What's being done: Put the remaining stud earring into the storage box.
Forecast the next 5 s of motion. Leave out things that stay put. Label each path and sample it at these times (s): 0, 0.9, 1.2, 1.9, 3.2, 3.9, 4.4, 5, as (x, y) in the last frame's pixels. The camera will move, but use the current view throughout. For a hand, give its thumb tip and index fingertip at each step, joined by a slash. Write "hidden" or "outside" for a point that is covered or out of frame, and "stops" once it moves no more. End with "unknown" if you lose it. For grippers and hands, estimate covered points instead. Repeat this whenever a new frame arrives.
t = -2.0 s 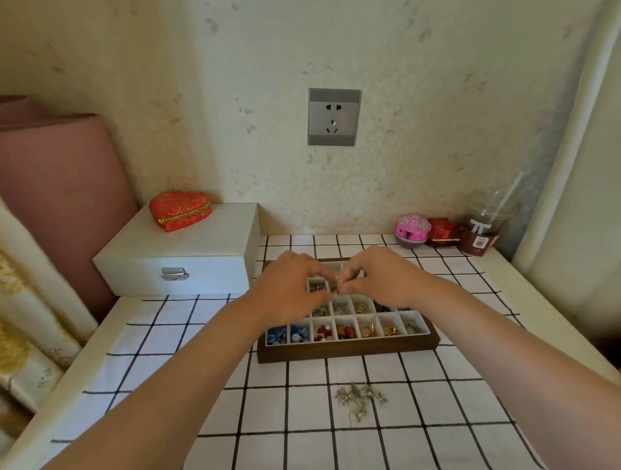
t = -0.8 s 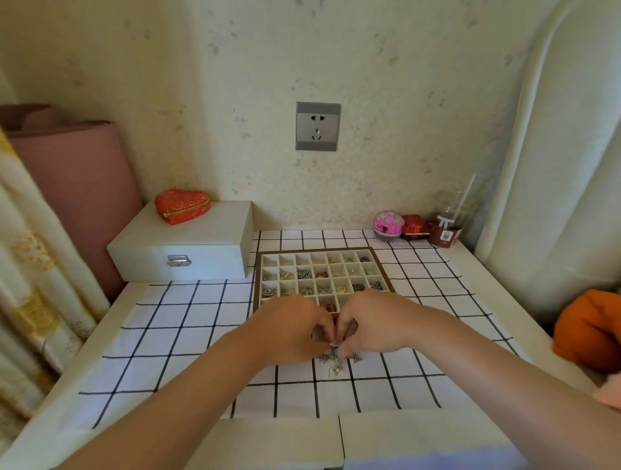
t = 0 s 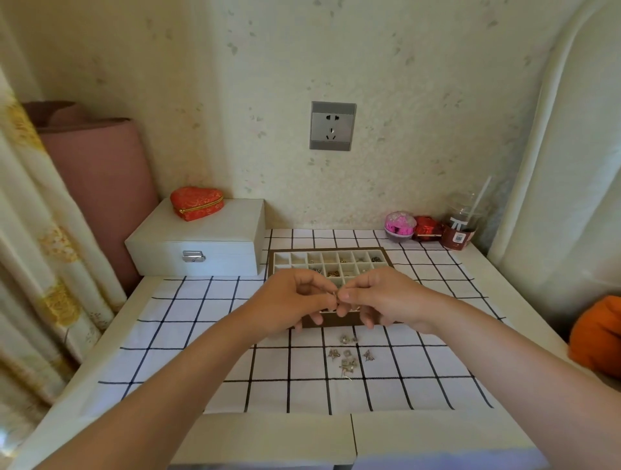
small stud earring: (337, 295) (290, 217) (291, 229) hidden hidden hidden hidden hidden
silver star-shaped stud earring: (369, 356) (369, 356) (369, 356) (369, 356) (367, 355) (349, 320) (328, 249) (281, 246)
left hand: (336, 298)/(338, 291) (289, 213)/(289, 211) (272, 252)/(276, 254) (272, 279)/(277, 257) (357, 342)/(360, 341) (346, 324)/(348, 337) (326, 250)/(327, 250) (270, 252)/(274, 250)
right hand: (338, 293)/(334, 303) (295, 216)/(292, 212) (292, 228)/(291, 229) (297, 262)/(294, 265) (380, 350)/(357, 358) (352, 321)/(350, 322) (328, 253)/(328, 243) (281, 243)/(279, 248)

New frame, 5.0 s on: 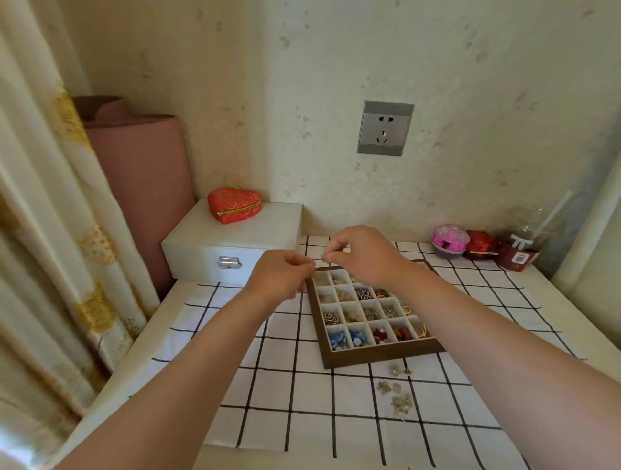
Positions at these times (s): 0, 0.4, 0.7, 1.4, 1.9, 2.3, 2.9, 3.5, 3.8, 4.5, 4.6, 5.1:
silver star-shaped stud earring: (323, 258) (316, 273) (322, 273) (348, 265) hidden hidden hidden hidden hidden hidden hidden hidden
silver flower stud earring: (383, 387) (383, 387) (383, 387) (383, 387) (383, 387) (383, 387) (386, 389) (380, 355) (374, 322) (345, 254) (338, 240) (342, 266)
left hand: (313, 265)/(317, 262) (323, 297)/(314, 285) (322, 289)/(321, 276) (330, 282)/(334, 258) (313, 281)/(331, 256) (354, 311)/(367, 311) (393, 390)/(402, 383) (391, 360)/(379, 354) (377, 320)/(379, 321) (346, 253)/(341, 247) (336, 244)/(334, 237) (306, 276)/(318, 272)
right hand: (325, 255)/(322, 260) (318, 272)/(313, 274) (321, 268)/(318, 272) (351, 265)/(351, 274) (357, 268)/(360, 282) (362, 283)/(352, 287) (403, 365)/(392, 365) (391, 374)/(377, 357) (375, 336)/(373, 324) (347, 259)/(348, 254) (342, 246)/(341, 245) (349, 264)/(344, 272)

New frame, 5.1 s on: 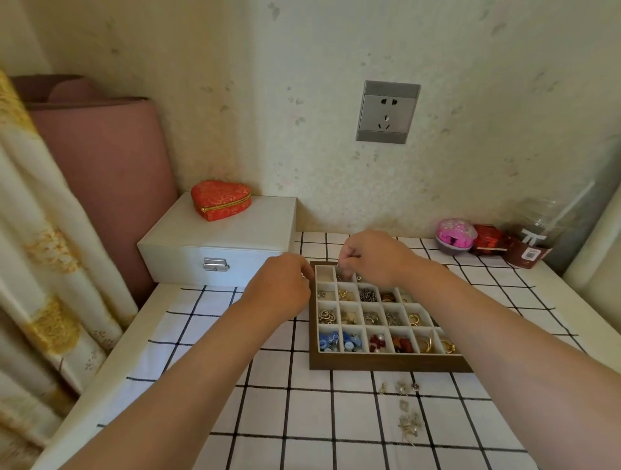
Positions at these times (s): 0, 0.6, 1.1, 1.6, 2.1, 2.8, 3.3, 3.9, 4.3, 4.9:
small pearl stud earring: (415, 387) (415, 387) (415, 387) (415, 387) (415, 387) (416, 389) (399, 362) (367, 234) (359, 277) hidden
left hand: (301, 278)/(315, 274) (311, 278)/(317, 272) (323, 289)/(316, 269) (320, 286)/(317, 272) (385, 360)/(396, 353) (419, 399)/(425, 392) (409, 373)/(408, 364) (359, 241)/(362, 221) (354, 282)/(356, 260) (361, 286)/(368, 272)
right hand: (348, 264)/(343, 273) (350, 258)/(347, 267) (342, 267)/(351, 275) (348, 269)/(342, 276) (397, 348)/(391, 350) (425, 384)/(417, 391) (404, 360)/(404, 363) (373, 232)/(370, 240) (366, 275)/(369, 282) (362, 274)/(364, 281)

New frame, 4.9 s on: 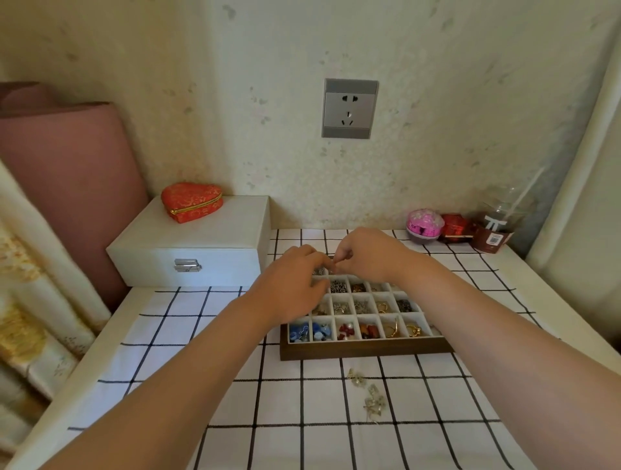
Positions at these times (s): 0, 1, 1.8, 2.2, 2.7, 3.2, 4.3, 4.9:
round silver stud earring: (357, 379) (376, 391) (330, 281) (312, 257) hidden hidden hidden hidden
large sparkly stud earring: (375, 404) (375, 404) (375, 404) (375, 404) (375, 404) (375, 404) (376, 407) (367, 332)
left hand: (330, 278)/(337, 265) (365, 386)/(367, 382) (326, 275)/(328, 278) (288, 282)/(287, 276) (303, 296)/(286, 277) (299, 299)/(286, 281) (371, 407)/(374, 405) (368, 344)/(374, 333)
right hand: (332, 267)/(334, 273) (378, 396)/(372, 394) (330, 284)/(326, 275) (311, 250)/(310, 254) (301, 271)/(300, 272) (295, 270)/(284, 262) (387, 422)/(380, 402) (372, 330)/(375, 332)

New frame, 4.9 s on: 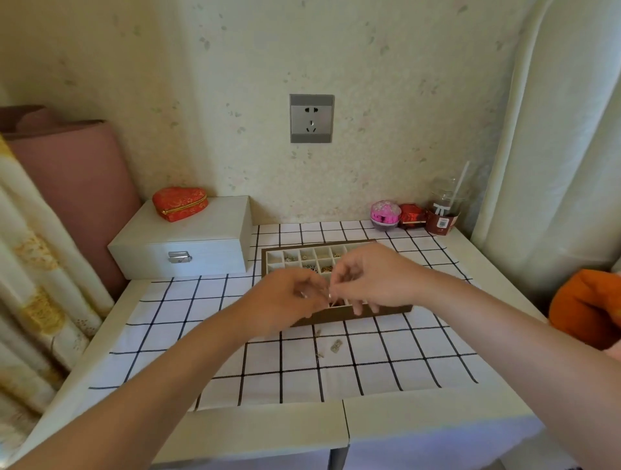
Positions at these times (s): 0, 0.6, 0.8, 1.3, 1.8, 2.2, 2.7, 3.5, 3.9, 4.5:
large sparkly stud earring: (329, 296) (272, 234) (278, 229) hidden hidden hidden hidden hidden hidden hidden
square crystal stud earring: (338, 343) (338, 343) (338, 343) (338, 343) (338, 343) (338, 343) (337, 343) (323, 272) (313, 208) (330, 223)
left hand: (329, 302)/(333, 294) (278, 234)/(280, 240) (263, 249)/(265, 243) (273, 273)/(265, 256) (274, 270)/(277, 258) (303, 325)/(309, 326) (326, 344)/(331, 343) (322, 272)/(324, 265) (311, 207)/(311, 204) (310, 241)/(327, 243)
right hand: (330, 291)/(333, 292) (273, 237)/(271, 233) (278, 226)/(275, 228) (268, 255)/(266, 257) (285, 252)/(273, 259) (328, 312)/(316, 319) (338, 344)/(326, 340) (323, 271)/(324, 274) (312, 205)/(311, 209) (329, 218)/(329, 223)

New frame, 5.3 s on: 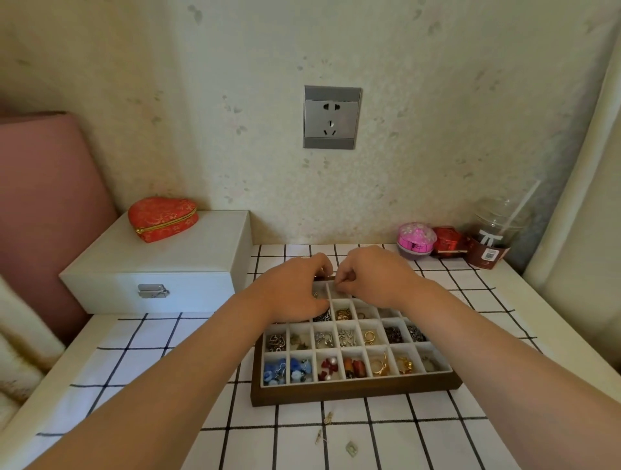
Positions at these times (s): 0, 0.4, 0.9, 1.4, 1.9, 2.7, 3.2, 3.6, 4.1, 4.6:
square crystal stud earring: (351, 449) (351, 449) (351, 449) (330, 382) (339, 258) (338, 275) (338, 287) hidden hidden hidden
left hand: (329, 300)/(334, 273) (322, 288)/(331, 268) (340, 406)/(332, 404) (333, 391)/(343, 382) (337, 253)/(344, 254) (341, 297)/(349, 288) (328, 289)/(342, 283) (327, 299)/(336, 286) (316, 388)/(308, 390) (324, 411)/(330, 406)
right hand: (338, 282)/(335, 287) (352, 271)/(345, 272) (349, 450)/(337, 433) (330, 393)/(326, 392) (345, 256)/(340, 255) (343, 275)/(342, 284) (338, 287)/(346, 296) (343, 282)/(339, 289) (331, 398)/(316, 402) (329, 412)/(323, 416)

